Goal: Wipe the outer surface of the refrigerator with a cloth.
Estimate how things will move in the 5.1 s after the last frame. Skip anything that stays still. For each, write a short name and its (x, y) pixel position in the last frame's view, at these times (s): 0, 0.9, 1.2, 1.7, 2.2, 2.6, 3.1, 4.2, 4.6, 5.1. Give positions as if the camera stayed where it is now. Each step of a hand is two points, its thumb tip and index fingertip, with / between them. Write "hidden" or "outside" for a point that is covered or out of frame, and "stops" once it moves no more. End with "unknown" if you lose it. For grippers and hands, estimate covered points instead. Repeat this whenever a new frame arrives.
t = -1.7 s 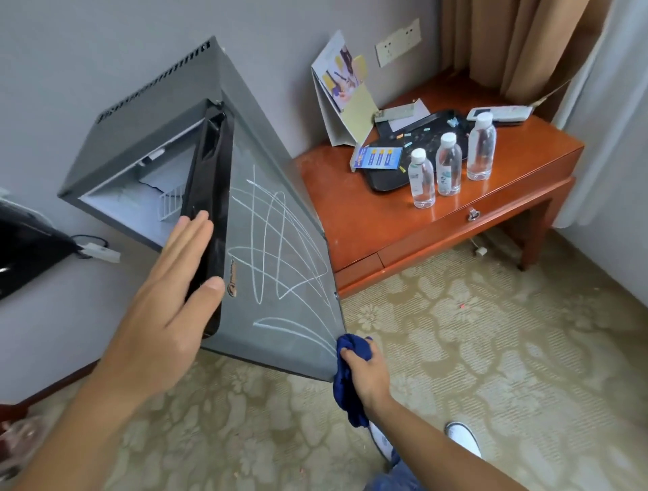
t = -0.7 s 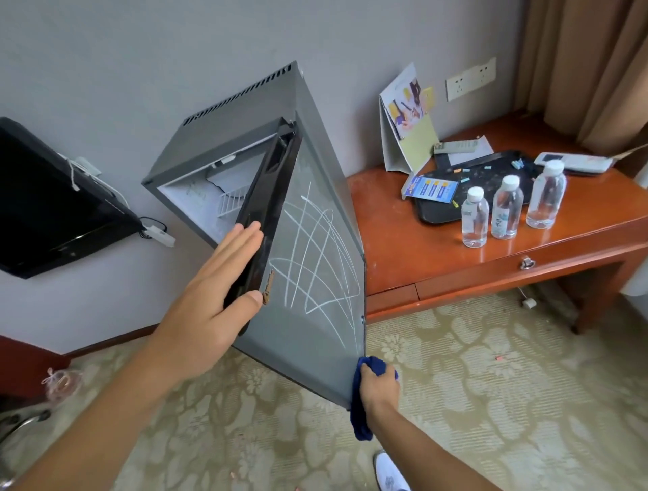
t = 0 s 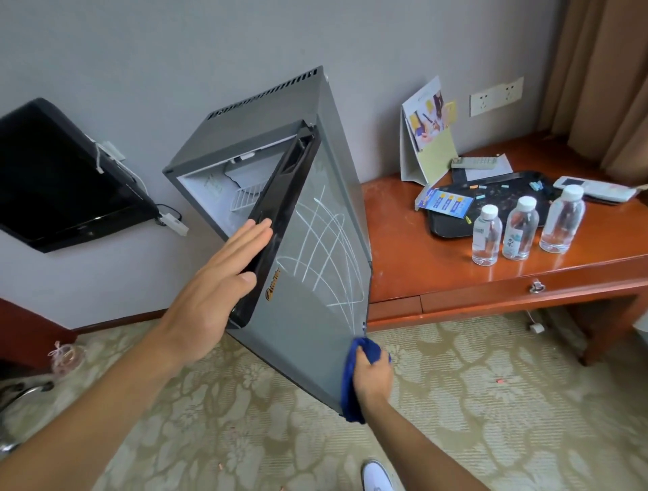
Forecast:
dark blue cloth: (357, 375) (352, 348) (368, 381) (298, 275) (343, 149) (359, 282) (310, 219) (336, 232) (382, 203) (322, 307)
gray mini refrigerator door: (309, 275) (314, 274) (315, 271) (307, 241) (279, 241) (279, 250) (272, 250) (276, 235) (276, 239) (287, 234)
left hand: (251, 273)/(271, 229) (268, 271)/(276, 228) (276, 278)/(280, 223) (257, 295)/(274, 226) (221, 294)/(253, 225) (273, 234)/(275, 176) (239, 248)/(264, 182) (245, 245)/(270, 172) (246, 249)/(267, 172) (251, 249)/(278, 171)
right hand: (356, 347)/(365, 353) (351, 319)/(358, 324) (364, 354)/(369, 357) (279, 274)/(298, 246) (341, 122)/(350, 121) (355, 272)/(371, 247) (295, 212)/(314, 197) (329, 221)/(346, 212) (394, 179)/(405, 184) (313, 296)/(330, 284)

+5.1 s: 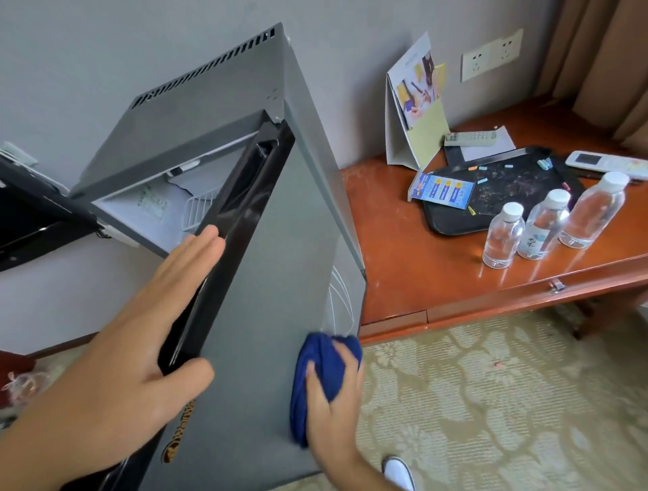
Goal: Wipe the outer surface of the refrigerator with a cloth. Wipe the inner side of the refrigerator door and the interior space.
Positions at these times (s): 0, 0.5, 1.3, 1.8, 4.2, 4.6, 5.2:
dark blue cloth: (321, 377) (363, 212) (358, 242) (377, 398) outside (521, 483) (545, 435)
gray mini refrigerator door: (261, 339) (262, 327) (265, 322) (264, 335) (335, 423) (458, 364) (433, 266)
left hand: (201, 368)/(232, 230) (211, 359)/(232, 240) (207, 366)/(258, 348) (246, 369)/(223, 377) (351, 307)/(360, 355) (535, 152)/(534, 214) (312, 189)/(315, 130)
right hand: (307, 364)/(327, 339) (367, 188)/(376, 188) (354, 223)/(366, 221) (377, 370)/(385, 357) outside/(487, 471) unknown

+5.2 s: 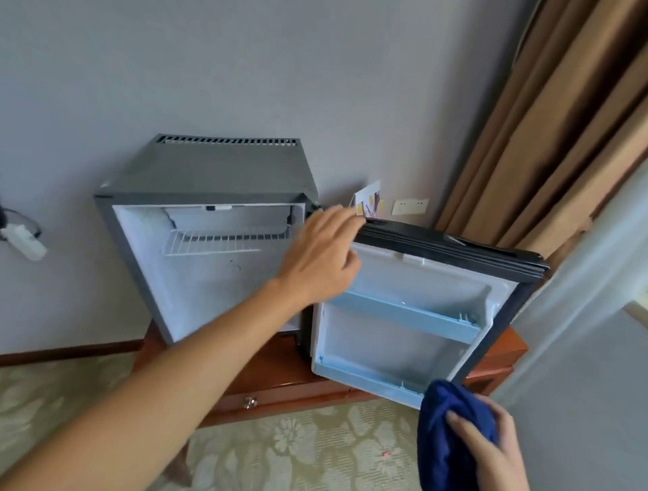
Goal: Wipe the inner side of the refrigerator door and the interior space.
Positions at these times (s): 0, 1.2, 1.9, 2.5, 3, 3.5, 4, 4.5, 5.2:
dark blue cloth: (453, 437) (351, 198) (392, 232) (420, 288) (367, 282) (358, 281) (492, 354) (454, 393) (351, 400)
gray mini refrigerator door: (410, 312) (380, 268) (377, 290) (375, 297) (377, 304) (375, 307) (373, 310) (378, 306) (379, 310)
left hand: (348, 252)/(355, 220) (354, 233)/(345, 180) (378, 220)/(368, 230) (394, 214)/(381, 221) (396, 215)/(381, 219) (396, 216)/(384, 224) (395, 219)/(384, 221) (398, 219)/(385, 228) (396, 222)/(381, 234)
right hand: (437, 428)/(446, 405) (340, 194)/(354, 187) (375, 256)/(395, 229) (407, 296)/(431, 292) (359, 290)/(379, 279) (347, 292)/(372, 276) (500, 338)/(518, 342) (475, 374)/(484, 381) (355, 397)/(356, 396)

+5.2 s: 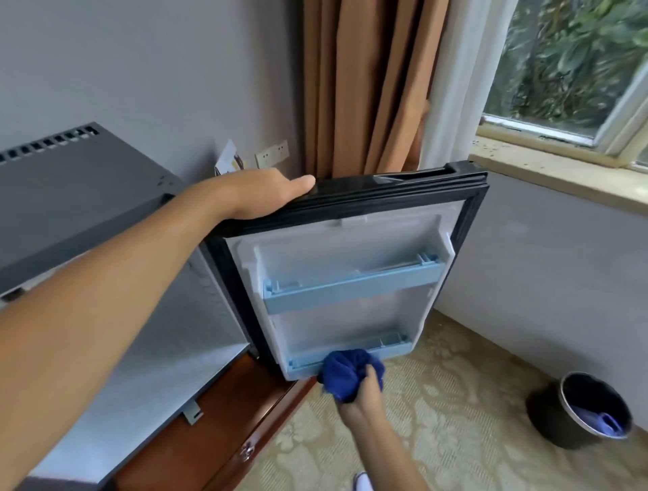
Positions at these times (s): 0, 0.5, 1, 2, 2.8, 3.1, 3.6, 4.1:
dark blue cloth: (349, 373) (378, 366) (251, 399) (334, 386) (366, 356) (295, 340) (398, 331) (361, 345)
gray mini refrigerator door: (344, 278) (345, 270) (342, 267) (342, 293) (343, 292) (341, 285) stops
left hand: (313, 173)/(294, 196) (311, 171)/(291, 202) (309, 170)/(281, 210) (316, 183)/(270, 211) (316, 183)/(279, 215) (315, 181)/(272, 201) (311, 177)/(263, 206) (312, 181)/(266, 207)
right hand: (349, 366)/(353, 366) (388, 358)/(384, 359) (261, 371)/(243, 377) (327, 359)/(331, 366) (382, 341)/(404, 341) (275, 350)/(298, 319) (402, 331)/(421, 336) (352, 359)/(357, 341)

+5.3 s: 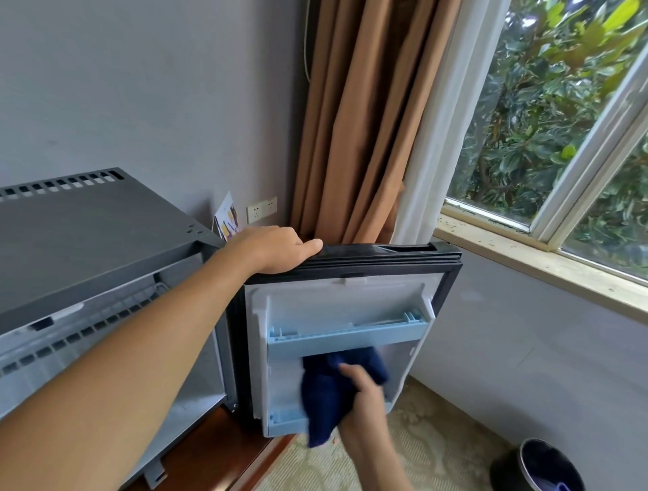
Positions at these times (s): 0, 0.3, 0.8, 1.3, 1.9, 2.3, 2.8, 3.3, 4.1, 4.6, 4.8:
dark blue cloth: (336, 387) (329, 421) (297, 333) (339, 327) (433, 320) (427, 330) (243, 360) (269, 416) (315, 396) (363, 383) (341, 371)
gray mini refrigerator door: (342, 334) (344, 336) (345, 334) (343, 332) (343, 341) (341, 333) (344, 322) (361, 329) (355, 327) (346, 325) (337, 322)
left hand: (322, 238)/(285, 263) (323, 238)/(286, 260) (321, 238)/(294, 263) (318, 236)/(290, 263) (315, 237)/(281, 265) (311, 231)/(282, 261) (308, 230)/(288, 243) (311, 235)/(289, 257) (309, 229)/(286, 255) stops
right hand: (334, 368)/(329, 363) (332, 404)/(355, 369) (269, 340)/(290, 318) (320, 334)/(330, 312) (449, 311)/(467, 296) (452, 308)/(444, 306) (246, 362)/(241, 326) (246, 440)/(246, 426) (311, 406)/(310, 373) (369, 375)/(372, 353) (335, 366)/(350, 340)

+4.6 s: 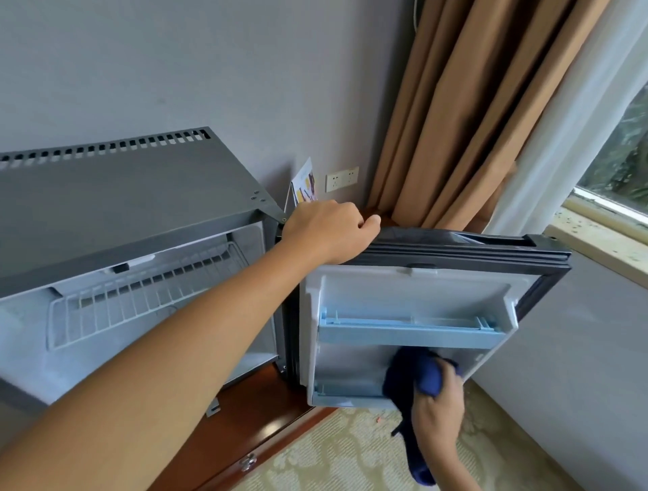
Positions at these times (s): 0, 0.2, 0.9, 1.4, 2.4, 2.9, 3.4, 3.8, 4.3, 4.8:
dark blue cloth: (413, 390) (391, 370) (413, 373) (290, 457) (187, 367) (153, 377) (153, 349) (220, 358) (225, 359) (210, 347)
gray mini refrigerator door: (407, 319) (401, 314) (396, 300) (297, 360) stops
left hand: (377, 211)/(343, 241) (377, 209)/(345, 237) (363, 201)/(338, 231) (285, 444)/(253, 413) (180, 439)/(150, 407) (165, 461)/(148, 442) (164, 462)/(140, 429) (175, 428)/(158, 394) (181, 422)/(165, 388) (173, 426)/(167, 398)
right hand: (422, 383)/(430, 360) (385, 362)/(406, 339) (416, 384)/(413, 363) (288, 459)/(279, 431) (158, 389)/(173, 350) (134, 407)/(138, 374) (121, 368)/(143, 339) (206, 374)/(223, 350) (212, 374)/(230, 350) (196, 358)/(214, 336)

